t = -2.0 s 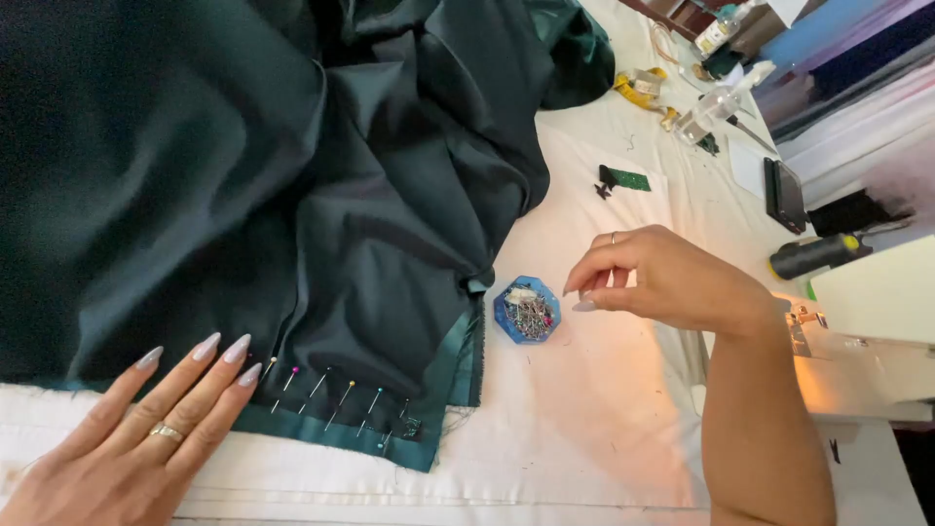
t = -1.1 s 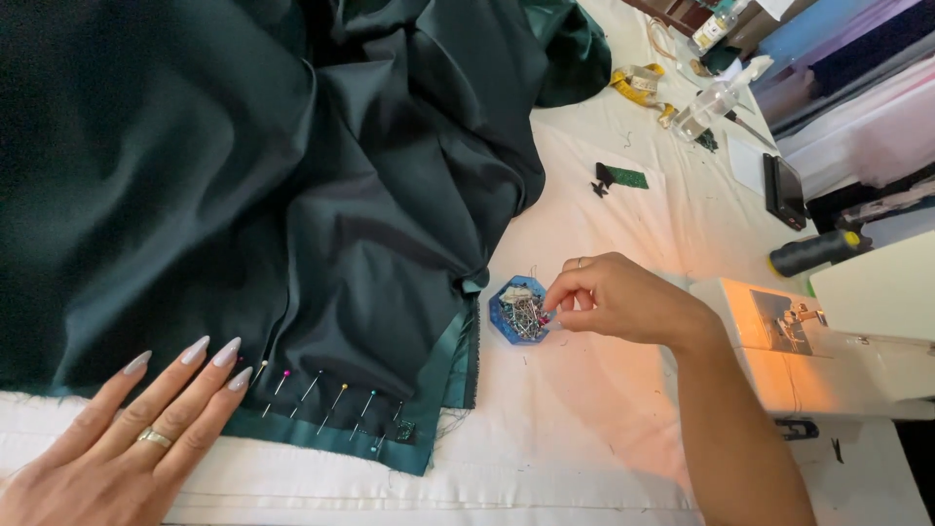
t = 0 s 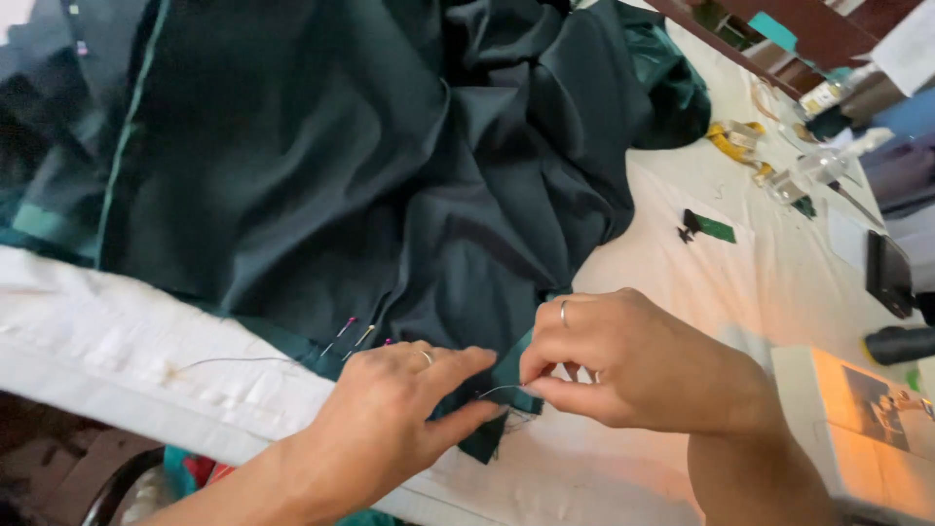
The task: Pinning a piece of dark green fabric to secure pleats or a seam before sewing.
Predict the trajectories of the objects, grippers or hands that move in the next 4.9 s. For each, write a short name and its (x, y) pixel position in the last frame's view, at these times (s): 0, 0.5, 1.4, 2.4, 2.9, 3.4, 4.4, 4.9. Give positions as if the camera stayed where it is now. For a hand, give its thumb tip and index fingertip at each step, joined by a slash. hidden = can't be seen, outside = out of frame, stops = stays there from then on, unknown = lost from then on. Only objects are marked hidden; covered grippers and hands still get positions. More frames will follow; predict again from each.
dark green satin fabric: (402, 168) (402, 168) (402, 168) (402, 168) (402, 168) (402, 168) (384, 161) (390, 165)
straight sewing pin: (520, 386) (435, 387) (372, 377) (359, 371) (362, 372) (378, 314) (365, 298) hidden
left hand: (500, 406)/(487, 358) (418, 395)/(416, 390) (351, 388)/(369, 400) (355, 368)/(370, 410) (355, 370)/(368, 410) outside outside (101, 95)/(109, 97)
right hand: (529, 380)/(537, 387) (452, 383)/(457, 387) (407, 390)/(380, 369) (389, 388)/(370, 376) (387, 396)/(375, 384) (404, 309)/(387, 309) (377, 293)/(377, 300) (283, 337)/(282, 337)

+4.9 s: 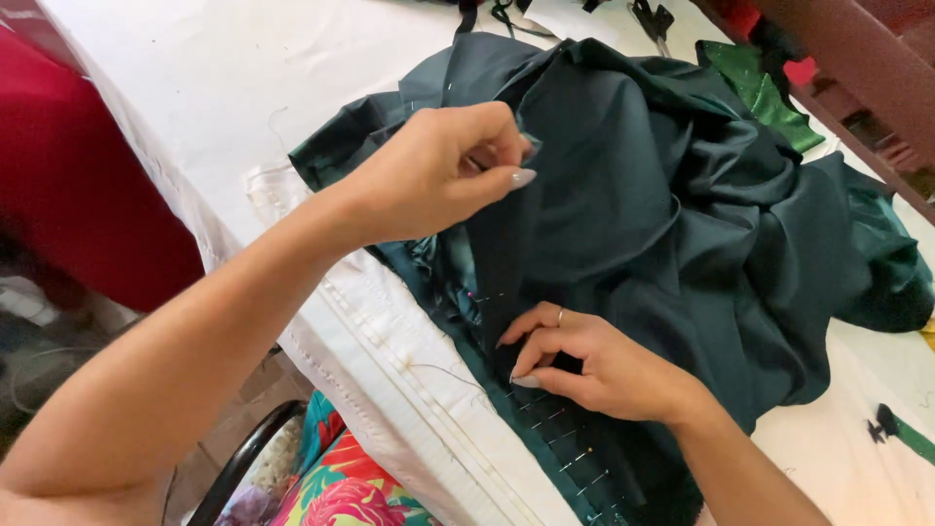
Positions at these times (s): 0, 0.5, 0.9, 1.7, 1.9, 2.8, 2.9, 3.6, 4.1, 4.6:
left hand: (512, 173)/(514, 175) (429, 190)/(430, 192) (503, 171)/(482, 177) (444, 187)/(437, 188) (407, 196)/(398, 197) (425, 194)/(401, 193) (422, 196)/(380, 209) (386, 217)/(357, 227) (383, 221)/(385, 212) (434, 283)/(405, 239)
right hand: (522, 377)/(515, 376) (522, 354)/(515, 358) (545, 289)/(543, 288) (517, 285)/(513, 281) (508, 291)/(503, 289) (461, 334)/(463, 337) (463, 335)/(462, 336) (464, 329)/(459, 333) (492, 218)/(489, 210) (490, 166)/(482, 146)

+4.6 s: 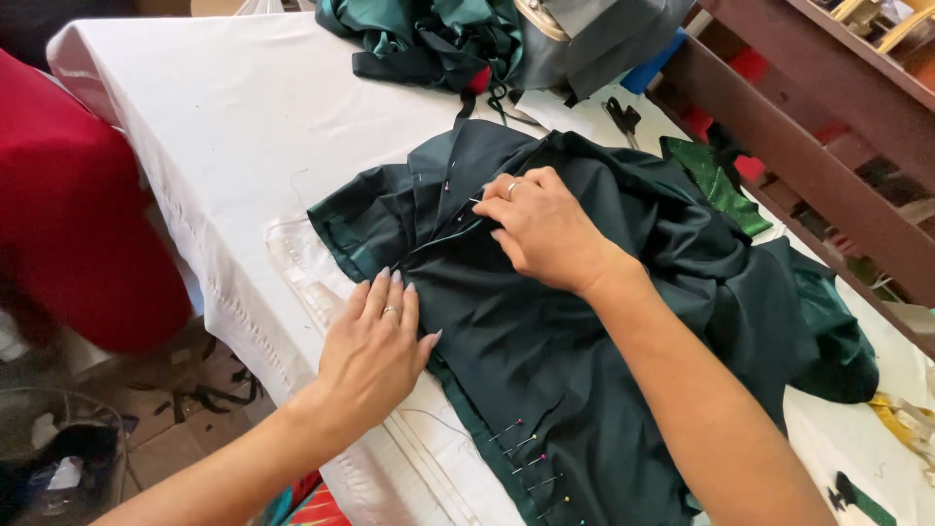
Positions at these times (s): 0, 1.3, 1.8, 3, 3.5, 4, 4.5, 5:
straight sewing pin: (475, 202) hidden (511, 117) (488, 329) (449, 320) (430, 307) (415, 293) (412, 289)
left hand: (436, 330)/(412, 289) (439, 337)/(411, 293) (442, 340)/(410, 284) (436, 250)/(440, 249) (421, 258)/(434, 257) (421, 256)/(426, 262) (420, 256)/(425, 258) (352, 204)/(343, 197)
right hand: (492, 231)/(486, 214) (579, 207)/(590, 202) (520, 146)/(521, 132) (493, 358)/(485, 342) (468, 352)/(450, 335) (448, 344)/(438, 323) (440, 341)/(426, 308) (438, 341)/(419, 303)

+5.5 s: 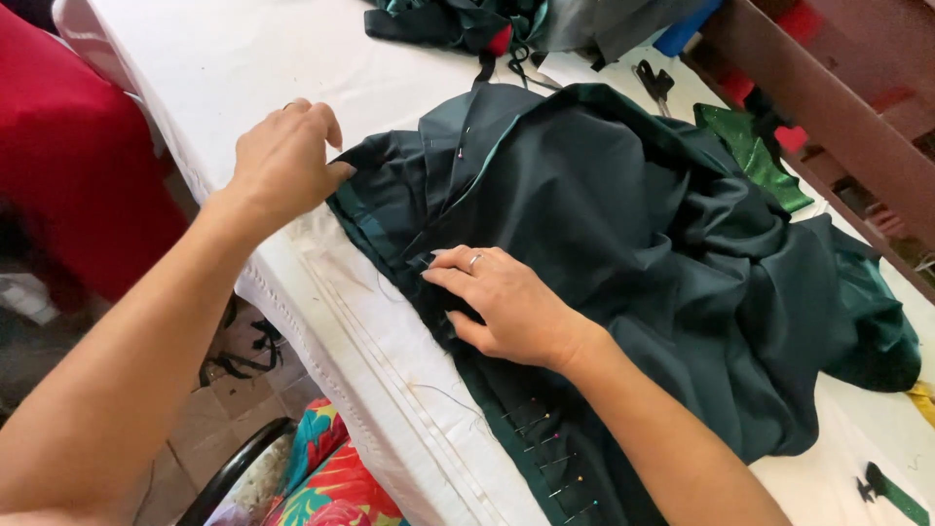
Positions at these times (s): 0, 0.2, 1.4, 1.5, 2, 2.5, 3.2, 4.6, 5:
left hand: (343, 168)/(332, 149) (387, 208)/(377, 192) (506, 226)/(480, 229) (456, 225)/(450, 224) (429, 223)/(431, 223) (452, 221)/(422, 216) (410, 232)/(406, 242) (397, 233)/(392, 236) (391, 223)/(389, 238)
right hand: (452, 314)/(431, 277) (471, 287)/(454, 262) (505, 354)/(502, 327) (505, 349)/(501, 325) (475, 342)/(468, 323) (486, 339)/(461, 320) stops

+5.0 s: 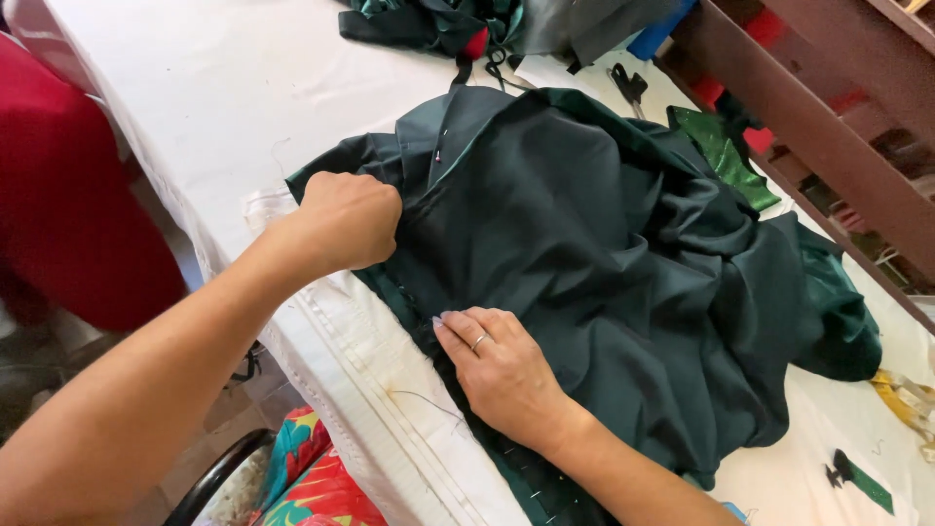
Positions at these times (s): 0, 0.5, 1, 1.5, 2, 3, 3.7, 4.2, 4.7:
left hand: (365, 228)/(363, 243) (384, 264)/(404, 260) (434, 311)/(398, 259) (435, 314)/(399, 265) (433, 314)/(397, 262) (434, 315)/(397, 270) stops
right hand: (458, 342)/(436, 324) (458, 343)/(436, 322) (467, 342)/(456, 310) (679, 184)/(727, 176) (773, 174)/(818, 186) (650, 203)/(661, 191) (680, 269)/(686, 267) (632, 101)/(659, 58) (535, 233)/(503, 210)

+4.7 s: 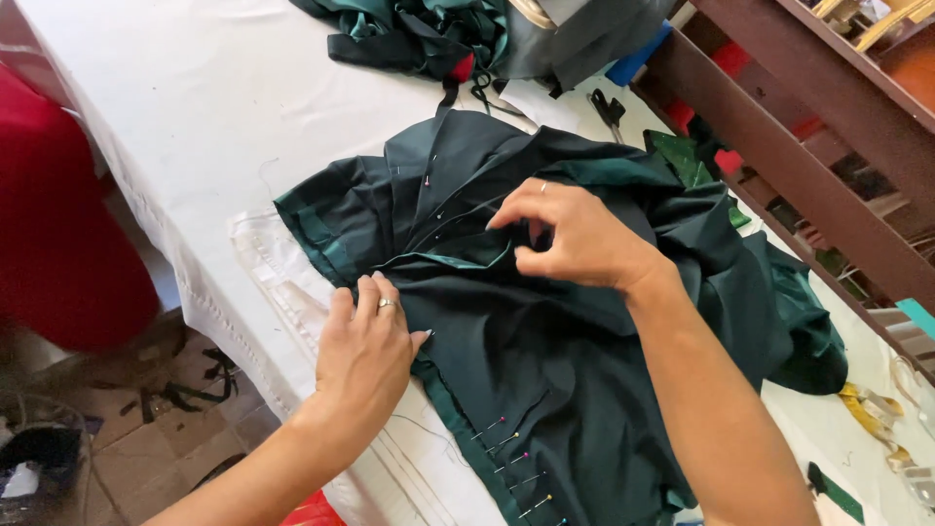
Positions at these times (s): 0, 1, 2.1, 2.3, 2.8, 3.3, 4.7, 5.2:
straight sewing pin: hidden (522, 170) (506, 413) (495, 407) (500, 404) hidden (485, 402) (486, 402)
left hand: (425, 336)/(387, 292) (425, 333)/(390, 287) outside/(477, 402) (466, 519)/(480, 394) (461, 495)/(502, 369) (451, 522)/(478, 386) outside/(464, 420) outside/(465, 415)
right hand: (525, 257)/(494, 235) (543, 204)/(518, 183) (537, 406)/(517, 400) (539, 395)/(510, 401) (531, 395)/(513, 399) (522, 505)/(517, 512) (522, 387)/(500, 395) (512, 393)/(497, 394)

